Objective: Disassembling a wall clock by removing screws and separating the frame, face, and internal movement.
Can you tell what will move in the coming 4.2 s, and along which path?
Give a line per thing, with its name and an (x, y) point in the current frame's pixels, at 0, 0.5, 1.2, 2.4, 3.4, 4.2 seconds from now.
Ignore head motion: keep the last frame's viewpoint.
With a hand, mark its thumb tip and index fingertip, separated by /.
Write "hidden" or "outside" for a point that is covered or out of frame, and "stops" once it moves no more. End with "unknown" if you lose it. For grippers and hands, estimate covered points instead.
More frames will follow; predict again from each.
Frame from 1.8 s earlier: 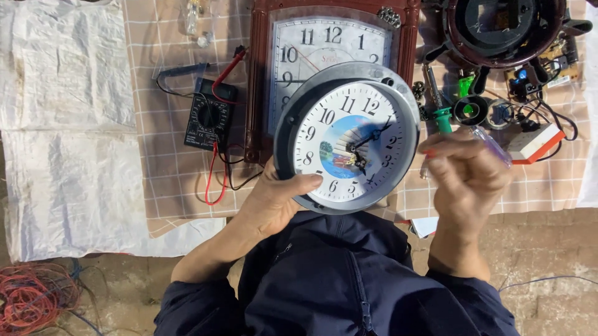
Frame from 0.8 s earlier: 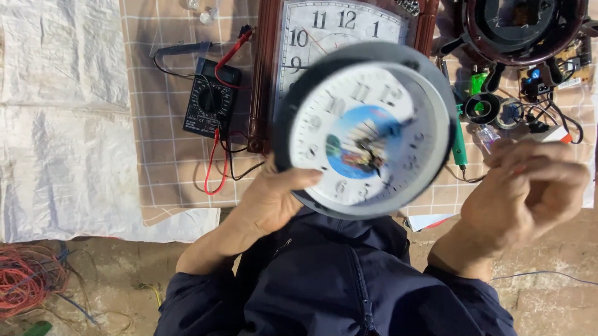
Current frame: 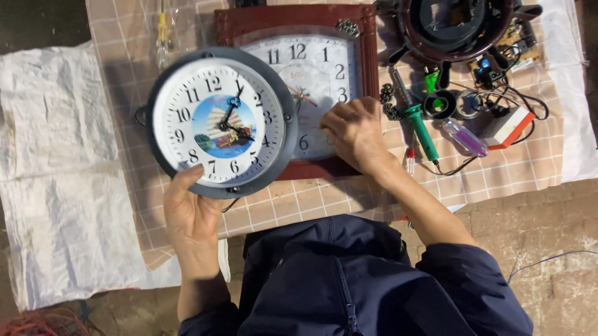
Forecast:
round clock face with sailboat picture: (224, 125) (207, 122) (171, 126) (56, 178) (169, 134) (141, 147)
black round cover with square opening: (448, 14) (448, 14) (468, 5) (316, 71) (309, 71) (309, 71)
thin red second hand: (357, 137) (320, 128) stops
left hand: (201, 167)/(194, 126) (187, 166)/(172, 123) (157, 174)/(135, 133) (84, 225)/(51, 236) (153, 185)/(140, 132) (132, 198)/(106, 162)
right hand: (325, 129)/(327, 128) (382, 84)/(376, 82) (461, 30)/(466, 8) (323, 104)/(314, 89) (398, 152)/(396, 149) (361, 125)/(367, 100)

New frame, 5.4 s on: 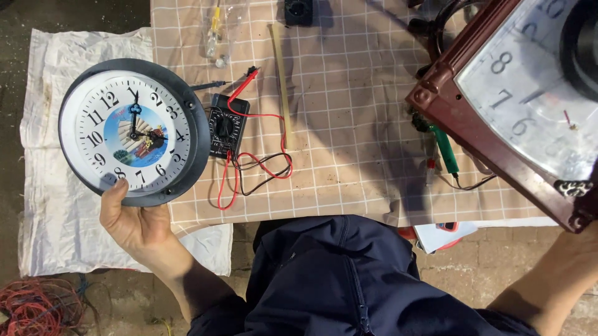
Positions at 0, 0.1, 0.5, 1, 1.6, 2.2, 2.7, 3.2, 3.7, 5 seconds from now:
round clock face with sailboat picture: (135, 134) (130, 137) (117, 143) (136, 133) (202, 105) (183, 116) (198, 111) (235, 108) (267, 117) (331, 135)
square red-brown wall clock: (519, 90) (543, 89) (483, 105) (363, 111) (327, 108) stops
black round cover with square opening: (551, 53) (577, 51) (511, 73) (370, 84) (334, 77) stops
small black square clock movement: (298, 11) (298, 11) (298, 11) (298, 11) (298, 11) (298, 11) (298, 11) (341, 57) (375, 125) hidden
thin red second hand: (535, 125) (555, 125) hidden hidden hidden hidden hidden hidden hidden hidden
left hand: (124, 185)/(107, 149) (120, 187)/(102, 155) (109, 191)/(91, 160) (123, 179)/(113, 145) (183, 144)/(175, 112) (169, 153)/(157, 126) (182, 147)/(174, 122) (215, 145)/(208, 115) (239, 157)/(232, 120) (299, 160)/(292, 125)

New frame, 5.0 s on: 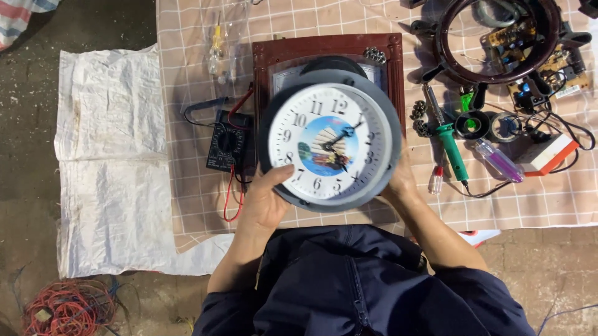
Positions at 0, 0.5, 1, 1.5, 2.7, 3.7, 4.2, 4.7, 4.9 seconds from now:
round clock face with sailboat picture: (328, 145) (324, 145) (184, 133) (323, 147) (350, 161) (259, 103) (293, 117) (291, 117) (285, 118)
small black square clock movement: hidden hidden (412, 135) hidden hidden (371, 152) (378, 161) (385, 176) (387, 179)
left hand: (295, 171)/(289, 136) (289, 167)/(278, 141) (151, 173)/(146, 139) (290, 165)/(284, 141) (328, 193)/(346, 189) (244, 149)/(227, 127) (274, 153)/(253, 134) (274, 156)/(253, 138) (269, 156)/(248, 139)
right hand: (360, 148)/(374, 114) (363, 142)/(372, 119) (419, 136)/(430, 119) (398, 143)/(388, 137) (392, 159)/(387, 156) (379, 168)/(372, 139) (387, 160)/(384, 155) (382, 183)/(387, 167) (388, 197)/(390, 187)

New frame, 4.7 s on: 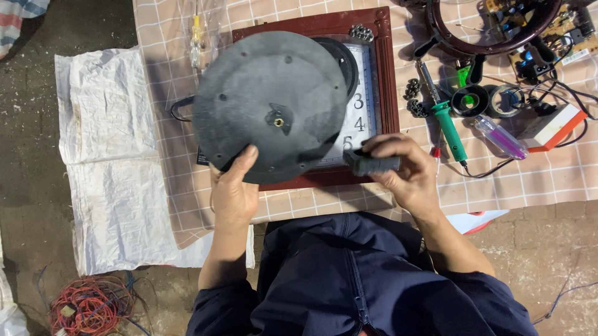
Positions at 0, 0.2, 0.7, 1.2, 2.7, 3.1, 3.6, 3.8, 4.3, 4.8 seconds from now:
round clock face with sailboat picture: (270, 107) (263, 108) (299, 115) (341, 138) (374, 164) (387, 177) (396, 184) (397, 187) (396, 186) (356, 188)
small black square clock movement: (372, 162) (373, 166) (375, 183) (369, 194) (389, 191) hidden hidden hidden hidden hidden
left hand: (256, 149)/(232, 132) (249, 150)/(224, 134) (277, 157)/(254, 136) (309, 179)/(301, 161) (344, 194)/(333, 203) (354, 214)/(342, 205) (349, 233)/(362, 213) (363, 222)/(373, 219) (367, 212)/(373, 211) (336, 215)/(357, 210)
right hand: (369, 170)/(374, 153) (375, 185)/(377, 174) (378, 200)/(381, 180) (378, 207)/(377, 190) (364, 210)/(419, 180) (369, 207)/(412, 183) (415, 184)/(389, 165) (411, 182)/(384, 162) (420, 172)/(396, 155) (424, 187)/(382, 154)

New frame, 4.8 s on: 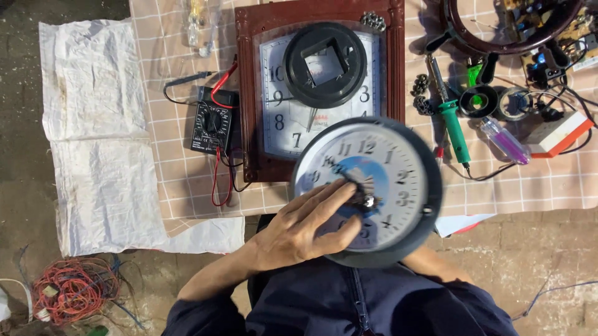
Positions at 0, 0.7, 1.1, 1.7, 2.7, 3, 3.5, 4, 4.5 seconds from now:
round clock face with sailboat picture: (363, 190) (334, 161) (332, 153) (339, 156) (326, 146) (326, 145) (312, 78) (327, 117) (339, 127)
left hand: (344, 220)/(366, 217) (324, 193)/(334, 191) (318, 187)/(329, 186) (326, 198)/(337, 193) (305, 173)/(327, 161) (303, 172)/(331, 159) (272, 117)/(313, 115) (310, 138)/(325, 114) (323, 137)/(313, 109)
right hand: (430, 191)/(389, 154) (430, 205)/(375, 152) (380, 197)/(379, 156) (377, 199)/(380, 145) (360, 151)/(362, 144) (363, 151)/(363, 140) (369, 112)/(356, 71) (366, 149)/(357, 118) (385, 167)/(383, 141)

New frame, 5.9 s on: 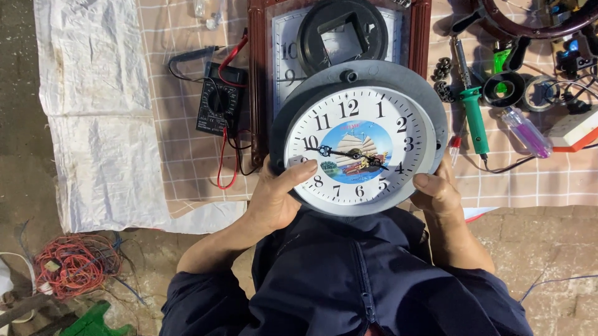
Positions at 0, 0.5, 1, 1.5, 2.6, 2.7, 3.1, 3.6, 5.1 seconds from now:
round clock face with sailboat picture: (357, 149) (362, 153) (358, 144) (364, 147) (262, 146) (254, 144) (266, 137) (322, 135) (343, 140)
thin red second hand: hidden hidden hidden hidden (352, 109) (352, 109) (370, 113) (398, 119) (328, 145)
left hand: (320, 167)/(321, 137) (322, 189)/(314, 149) (317, 169)/(319, 150) (331, 189)/(331, 171) (245, 173)/(238, 143) (235, 172)/(230, 148) (248, 161)/(240, 138) (294, 160)/(295, 136) (318, 176)/(322, 173)
right hand: (410, 184)/(412, 137) (412, 172)/(413, 129) (440, 172)/(462, 140) (374, 171)/(365, 157) (399, 99)/(399, 101) (378, 98)/(381, 97) (352, 102)/(352, 105) (407, 123)/(406, 122) (338, 135)/(337, 140)

